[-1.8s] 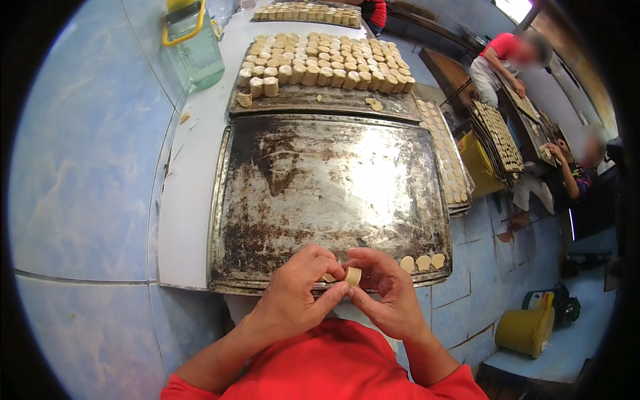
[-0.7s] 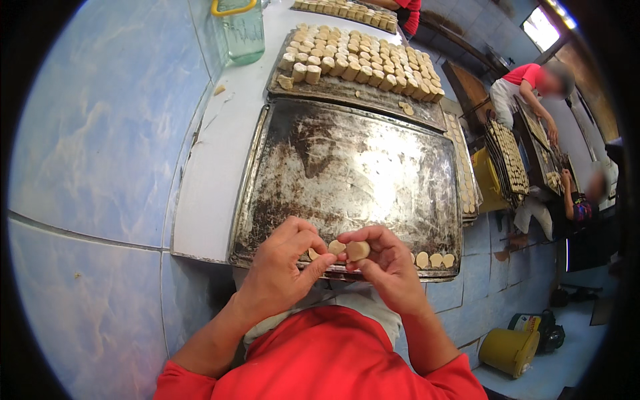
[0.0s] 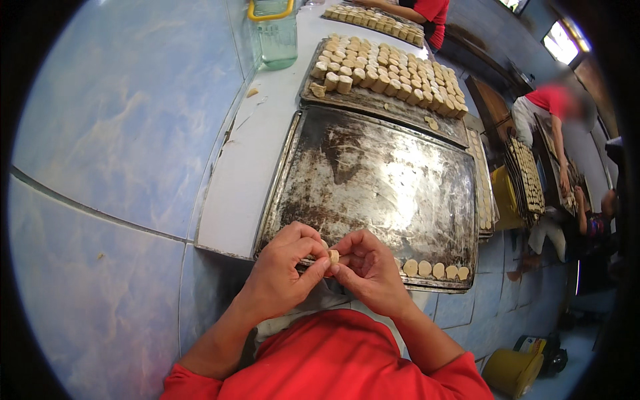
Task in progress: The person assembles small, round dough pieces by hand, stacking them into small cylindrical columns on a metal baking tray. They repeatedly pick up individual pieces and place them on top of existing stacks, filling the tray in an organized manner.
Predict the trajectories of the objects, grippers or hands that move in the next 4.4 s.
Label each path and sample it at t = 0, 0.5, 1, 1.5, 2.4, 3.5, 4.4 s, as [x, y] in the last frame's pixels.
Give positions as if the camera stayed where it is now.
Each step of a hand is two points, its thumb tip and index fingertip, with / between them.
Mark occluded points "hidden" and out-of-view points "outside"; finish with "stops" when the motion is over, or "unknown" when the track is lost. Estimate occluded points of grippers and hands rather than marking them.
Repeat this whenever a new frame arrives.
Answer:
short stack of dough discs: [333, 257] [311, 249] [302, 222] hidden hidden hidden hidden
long stack of dough discs: [338, 83] [338, 83] [338, 83] [338, 83] [328, 83] [373, 222] [385, 248]
left hand: [326, 265]/[317, 260] [289, 246]/[281, 243] [275, 214]/[269, 212] [252, 197]/[248, 198] [253, 197]/[251, 198] [300, 203]/[297, 201] [364, 239]/[359, 236]
right hand: [335, 264]/[338, 250] [310, 253]/[315, 256] [317, 225]/[318, 218] [346, 105]/[350, 85] [337, 85]/[326, 83] [359, 226]/[358, 209] [380, 248]/[377, 238]

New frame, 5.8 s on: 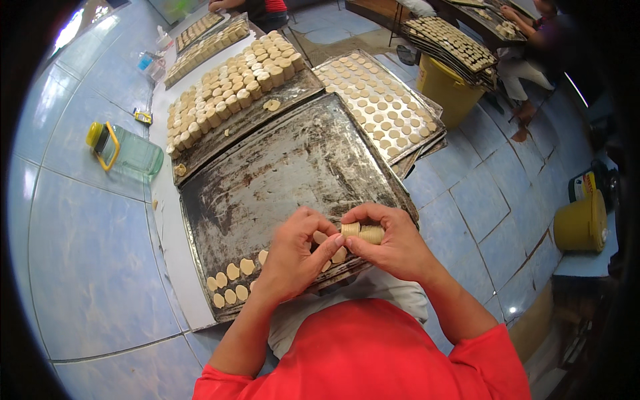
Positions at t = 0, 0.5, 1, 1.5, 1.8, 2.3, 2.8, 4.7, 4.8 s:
long stack of dough discs: [363, 233] [383, 226] [411, 214] [414, 209] [409, 204] [400, 197] [409, 204] [364, 212] [361, 208]
left hand: [332, 238]/[326, 235] [355, 223]/[349, 224] [362, 218]/[361, 211] [374, 207]/[369, 200] [386, 199]/[379, 198] [367, 192]/[359, 197] [370, 201]/[366, 204] [337, 211]/[332, 211] [338, 212]/[333, 211]
right hand: [350, 238]/[348, 224] [375, 228]/[371, 214] [396, 217]/[394, 201] [403, 212]/[400, 195] [397, 204]/[395, 191] [387, 199]/[383, 186] [393, 207]/[389, 197] [351, 209]/[355, 210] [347, 209]/[351, 211]

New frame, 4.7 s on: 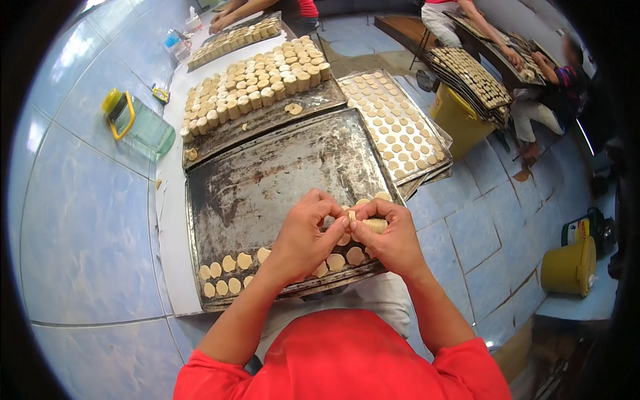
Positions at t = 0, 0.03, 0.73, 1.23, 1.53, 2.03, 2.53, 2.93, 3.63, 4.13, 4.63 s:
long stack of dough discs: [367, 223] [365, 219] [341, 224] [319, 229] [294, 231] [291, 223] [275, 228] [256, 233] [223, 242] [221, 228] [230, 222]
left hand: [342, 218]/[336, 218] [343, 219]/[338, 218] [307, 225]/[301, 226] [289, 231]/[282, 229] [278, 238]/[277, 236] [258, 228]/[253, 227] [243, 233]/[239, 236] [234, 237]/[227, 242] [211, 246]/[212, 250] [203, 228]/[201, 233] [213, 221]/[213, 226]
right hand: [355, 218]/[359, 220] [351, 218]/[355, 220] [329, 224]/[333, 225] [306, 234]/[303, 220] [284, 239]/[285, 219] [283, 231]/[288, 214] [268, 234]/[268, 221] [247, 240]/[252, 226] [221, 248]/[222, 235] [212, 232]/[217, 223] [215, 223]/[223, 217]

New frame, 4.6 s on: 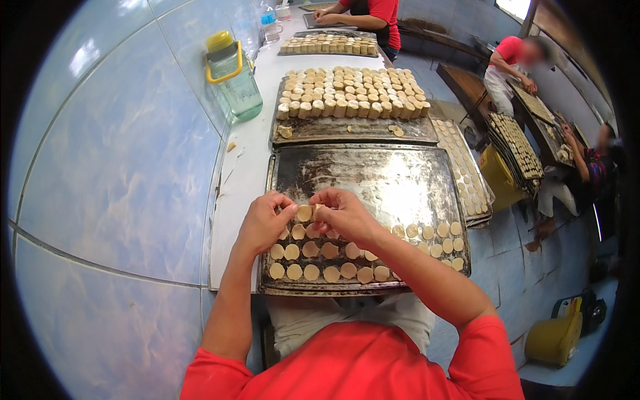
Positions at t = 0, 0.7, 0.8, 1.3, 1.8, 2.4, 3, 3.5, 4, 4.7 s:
long stack of dough discs: [319, 212] [332, 203] [333, 203] [342, 210] [354, 210] [371, 212] [396, 211] [407, 216] [421, 214] hidden
left hand: [296, 206]/[291, 211] [313, 207]/[307, 205] [326, 207]/[319, 205] [335, 207]/[327, 213] [329, 208]/[320, 208] [367, 212]/[356, 212] [384, 210]/[372, 212] [406, 212]/[396, 212] [398, 212]/[388, 209] [269, 152]/[269, 159]
right hand: [306, 208]/[308, 205] [328, 204]/[323, 197] [327, 203]/[324, 202] [344, 211]/[335, 210] [352, 212]/[351, 202] [369, 212]/[370, 205] [396, 210]/[398, 214] [411, 214]/[411, 219] [429, 212]/[430, 210] [430, 117]/[435, 98]

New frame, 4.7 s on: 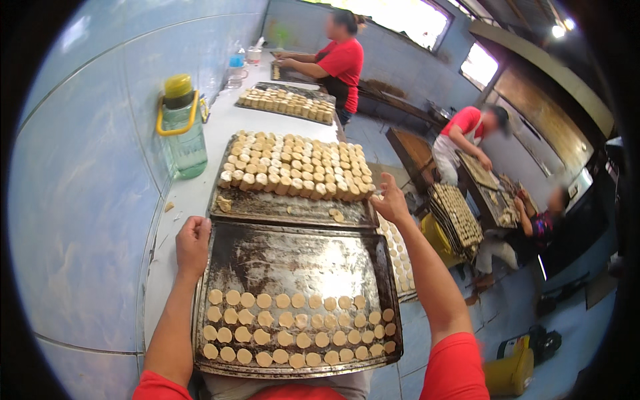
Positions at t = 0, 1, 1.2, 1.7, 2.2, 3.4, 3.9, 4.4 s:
stack of dough discs: [370, 191] [372, 280] [382, 293] [399, 296] [405, 296] [373, 284] [355, 282] [334, 282]
left hand: [207, 220]/[206, 226] [341, 278]/[331, 273] [365, 289]/[358, 287] [372, 293]/[365, 287] [382, 291]/[374, 288] [364, 281]/[354, 280] [337, 278]/[326, 277] [310, 280]/[300, 280]
right hand: [373, 197]/[381, 177] [363, 281]/[364, 269] [375, 290]/[375, 283] [390, 294]/[387, 286] [399, 295]/[395, 287] [366, 283]/[363, 275] [351, 281]/[347, 273] [332, 280]/[328, 271]

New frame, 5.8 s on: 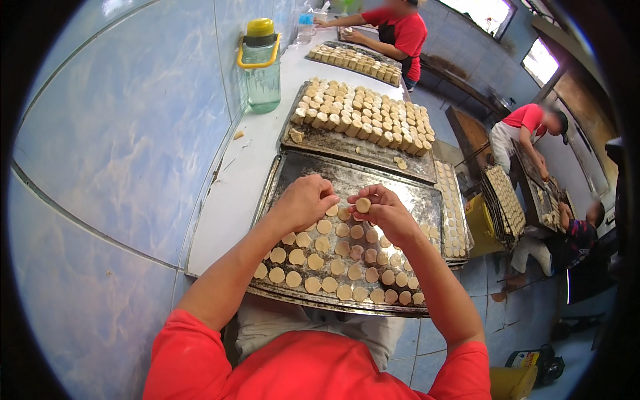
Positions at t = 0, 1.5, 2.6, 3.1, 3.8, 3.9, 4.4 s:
stack of dough discs: [363, 205] [312, 200] [316, 195] hidden hidden hidden hidden
stack of dough discs: [420, 151] [420, 151] [420, 151] [420, 151] [433, 158] [434, 156] [409, 161]
left hand: [337, 200]/[327, 201] [310, 200]/[302, 203] [291, 177]/[281, 178] [274, 159]/[269, 165] [276, 164]/[272, 167] [276, 163]/[272, 165] [286, 166]/[281, 153]
right hand: [362, 206]/[358, 196] [314, 201]/[314, 206] [329, 193]/[330, 188] [421, 154]/[433, 141] [427, 160]/[437, 159] [426, 155]/[431, 153] [400, 164]/[409, 151]

